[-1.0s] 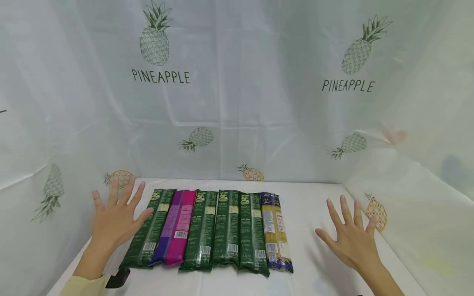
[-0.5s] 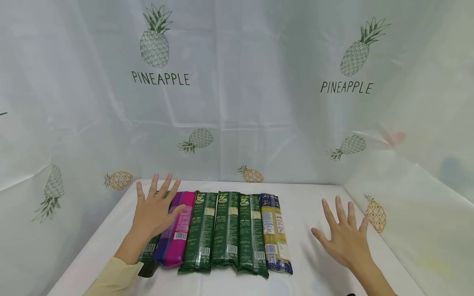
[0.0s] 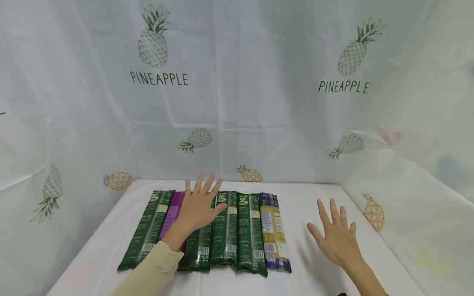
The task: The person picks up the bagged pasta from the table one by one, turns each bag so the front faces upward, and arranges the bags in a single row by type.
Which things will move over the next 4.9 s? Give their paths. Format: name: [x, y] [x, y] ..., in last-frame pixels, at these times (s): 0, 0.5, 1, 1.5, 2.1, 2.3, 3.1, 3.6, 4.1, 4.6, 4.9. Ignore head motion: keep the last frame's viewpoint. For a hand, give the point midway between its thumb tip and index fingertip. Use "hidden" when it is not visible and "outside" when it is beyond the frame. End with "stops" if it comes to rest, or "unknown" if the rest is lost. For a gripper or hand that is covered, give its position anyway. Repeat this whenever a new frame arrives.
yellow and blue pasta bag: [273, 230] [273, 230] [273, 230] [273, 230] [273, 230] [273, 230] [275, 230] [273, 227] [259, 217] stops
left hand: [224, 194] [253, 195] [264, 200] [265, 203] [268, 208] [271, 208] [271, 205] [265, 199] [250, 189] stops
right hand: [317, 215] [316, 220] [298, 229] [283, 237] [278, 243] [278, 243] [279, 242] [277, 237] [270, 229] [265, 229] [264, 229]

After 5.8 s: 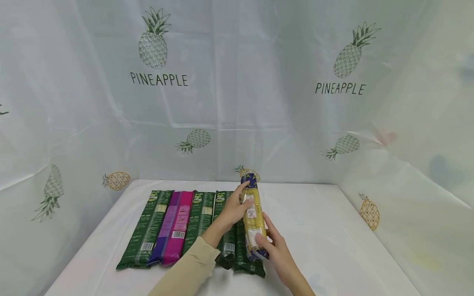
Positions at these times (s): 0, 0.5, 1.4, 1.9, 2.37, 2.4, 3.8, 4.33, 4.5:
yellow and blue pasta bag: [253, 215] [253, 214] [254, 215] [252, 217] [250, 219] [250, 219] [260, 227] [291, 231] [300, 230]
left hand: [253, 192] [250, 192] [251, 192] [252, 198] [248, 197] [248, 197] [258, 204] [286, 209] [294, 211]
right hand: [262, 224] [265, 224] [260, 228] [257, 229] [260, 226] [261, 226] [268, 236] [303, 243] [313, 244]

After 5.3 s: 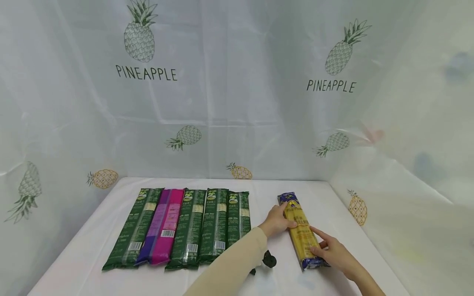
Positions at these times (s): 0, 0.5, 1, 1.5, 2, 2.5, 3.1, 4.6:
left hand: [295, 215] [295, 214] [295, 212] [295, 212] [288, 212] [236, 191] [172, 183] [163, 198]
right hand: [313, 241] [315, 240] [315, 237] [316, 238] [312, 237] [287, 237] [223, 223] [157, 245]

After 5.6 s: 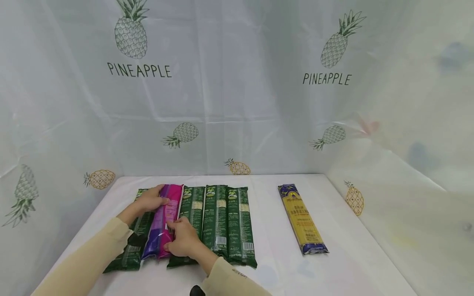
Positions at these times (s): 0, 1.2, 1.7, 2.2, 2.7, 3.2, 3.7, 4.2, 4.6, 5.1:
pink and purple pasta bag: [164, 220] [237, 215] [240, 215] [239, 215] [237, 214] [239, 212] [241, 212] [239, 214] stops
left hand: [163, 193] [229, 181] [233, 185] [241, 192] [237, 189] [235, 188] [238, 188] [243, 193] [240, 193] [235, 192]
right hand: [161, 237] [249, 222] [249, 223] [246, 223] [249, 219] [249, 221] [248, 221] [244, 224] [243, 222] [251, 219]

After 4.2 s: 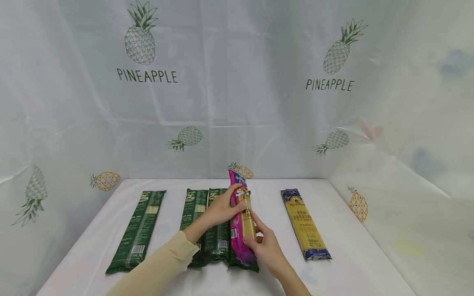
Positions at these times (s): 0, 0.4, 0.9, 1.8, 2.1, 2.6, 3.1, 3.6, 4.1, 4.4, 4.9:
pink and purple pasta bag: [242, 217] [241, 216] [240, 217] [242, 220] [243, 222] [242, 223] [245, 225] [267, 226] [280, 228] stops
left hand: [245, 196] [243, 196] [238, 195] [240, 196] [239, 195] [237, 195] [242, 197] [260, 198] [270, 203] stops
right hand: [247, 227] [246, 225] [253, 222] [252, 224] [251, 225] [249, 226] [257, 230] [280, 235] [294, 238] [296, 235] [295, 233]

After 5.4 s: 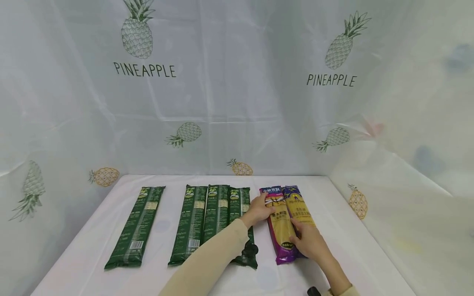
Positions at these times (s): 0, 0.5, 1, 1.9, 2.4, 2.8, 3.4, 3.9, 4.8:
left hand: [273, 202] [273, 205] [272, 204] [272, 203] [270, 204] [253, 200] [237, 197] [235, 199] [239, 200]
right hand: [293, 232] [294, 232] [295, 232] [294, 232] [294, 232] [287, 230] [260, 231] [248, 235] [246, 237]

